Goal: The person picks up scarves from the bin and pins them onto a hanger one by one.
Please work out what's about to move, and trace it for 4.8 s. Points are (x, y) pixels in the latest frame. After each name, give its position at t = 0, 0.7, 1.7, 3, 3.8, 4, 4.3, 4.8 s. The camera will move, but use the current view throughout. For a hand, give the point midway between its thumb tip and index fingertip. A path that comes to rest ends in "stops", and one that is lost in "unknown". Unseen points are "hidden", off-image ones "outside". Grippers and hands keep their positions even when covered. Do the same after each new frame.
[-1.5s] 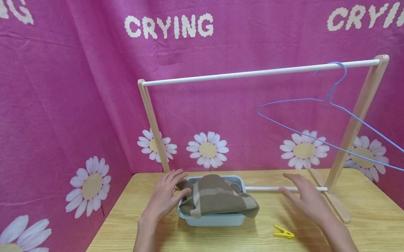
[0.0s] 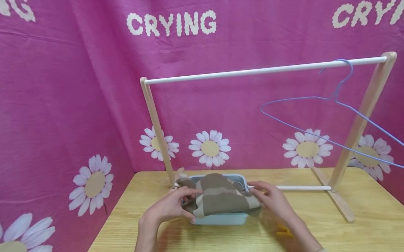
brown plaid scarf: (220, 195) (221, 192) (220, 191) (221, 186) (227, 188) (227, 188) (223, 187) (215, 172)
left hand: (203, 202) (199, 187) (205, 185) (216, 177) (226, 167) (225, 166) (217, 156) (206, 130)

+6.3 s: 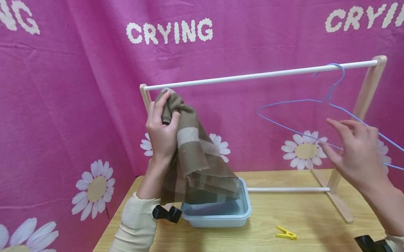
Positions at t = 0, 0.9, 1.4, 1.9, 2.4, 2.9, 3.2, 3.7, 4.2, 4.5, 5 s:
brown plaid scarf: (194, 155) (190, 156) (189, 155) (188, 151) (193, 145) (206, 143) (215, 157) (220, 176) (219, 194) (216, 204) (213, 209)
blue wire hanger: (328, 115) (328, 115) (323, 107) (319, 99) (278, 107) (229, 122) (224, 122) (227, 120) (210, 137) (210, 146) (214, 145)
left hand: (176, 101) (173, 105) (170, 103) (170, 96) (175, 88) (193, 81) (207, 93) (219, 115) (213, 142) (219, 152) (225, 186)

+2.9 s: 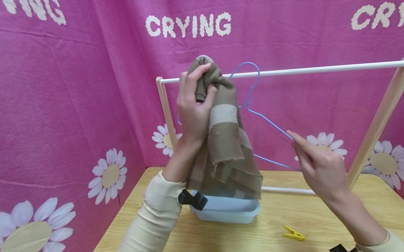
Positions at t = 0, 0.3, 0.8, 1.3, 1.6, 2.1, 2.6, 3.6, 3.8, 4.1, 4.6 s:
brown plaid scarf: (222, 139) (231, 153) (234, 172) (230, 190) (226, 199) (224, 204) (228, 190) (236, 207) (235, 203) (228, 204) (228, 207)
blue wire hanger: (245, 119) (240, 119) (243, 118) (224, 133) (223, 142) (227, 141) (215, 148) (227, 144) (228, 146) (225, 151) (233, 148)
left hand: (213, 77) (226, 88) (235, 111) (226, 138) (232, 149) (237, 182) (234, 145) (219, 173) (219, 163) (208, 151) (205, 178)
right hand: (290, 139) (283, 142) (284, 144) (271, 153) (267, 161) (271, 162) (261, 169) (272, 165) (274, 168) (274, 170) (280, 167)

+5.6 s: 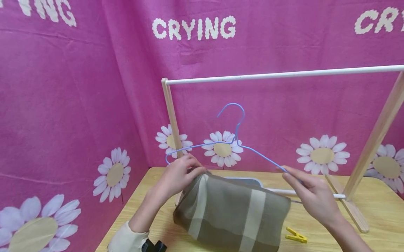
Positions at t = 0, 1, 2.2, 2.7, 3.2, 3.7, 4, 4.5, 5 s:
blue wire hanger: (235, 153) (233, 154) (224, 154) (235, 151) (238, 152) (237, 153) (231, 150) (227, 149) (225, 149)
left hand: (207, 169) (209, 173) (234, 179) (223, 165) (190, 149) (190, 153) (185, 154) (182, 155) (181, 155)
right hand: (282, 171) (281, 172) (275, 175) (284, 171) (290, 170) (288, 172) (295, 173) outside outside

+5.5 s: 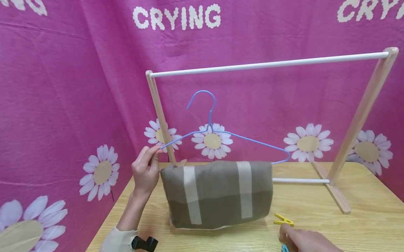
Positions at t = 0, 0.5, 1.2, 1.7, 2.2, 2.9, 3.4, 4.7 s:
brown plaid scarf: (218, 194) (218, 194) (219, 193) (220, 191) (221, 187) (225, 185) (231, 184) (236, 183)
blue wire hanger: (211, 139) (211, 139) (211, 137) (211, 133) (211, 128) (218, 123) (223, 123) (236, 123)
blue clothespin: (285, 248) (284, 246) (282, 229) (277, 205) (256, 178) (232, 157) (212, 152) (193, 159)
left hand: (167, 149) (167, 148) (167, 148) (166, 146) (166, 143) (172, 139) (177, 138) (185, 136)
right hand: (279, 244) (280, 244) (279, 226) (274, 201) (258, 177) (234, 156) (216, 150) (193, 151)

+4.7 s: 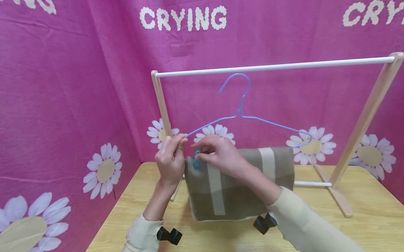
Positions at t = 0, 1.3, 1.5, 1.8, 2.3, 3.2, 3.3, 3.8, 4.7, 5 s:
brown plaid scarf: (240, 184) (231, 185) (231, 185) (231, 185) (230, 186) (229, 187) (229, 187) (229, 187) (232, 186) (233, 185)
blue wire hanger: (241, 125) (228, 128) (228, 129) (227, 129) (227, 130) (224, 131) (224, 131) (224, 130) stops
yellow clothespin: (288, 223) (288, 223) (288, 223) (288, 223) (287, 223) (287, 218) (288, 214) (290, 187) (280, 144) (276, 144)
blue clothespin: (197, 159) (189, 159) stops
left hand: (190, 136) (183, 141) stops
right hand: (197, 151) (250, 186) (258, 196) (270, 204) (280, 216) (281, 215) (282, 212) (285, 185) (278, 144) (275, 143)

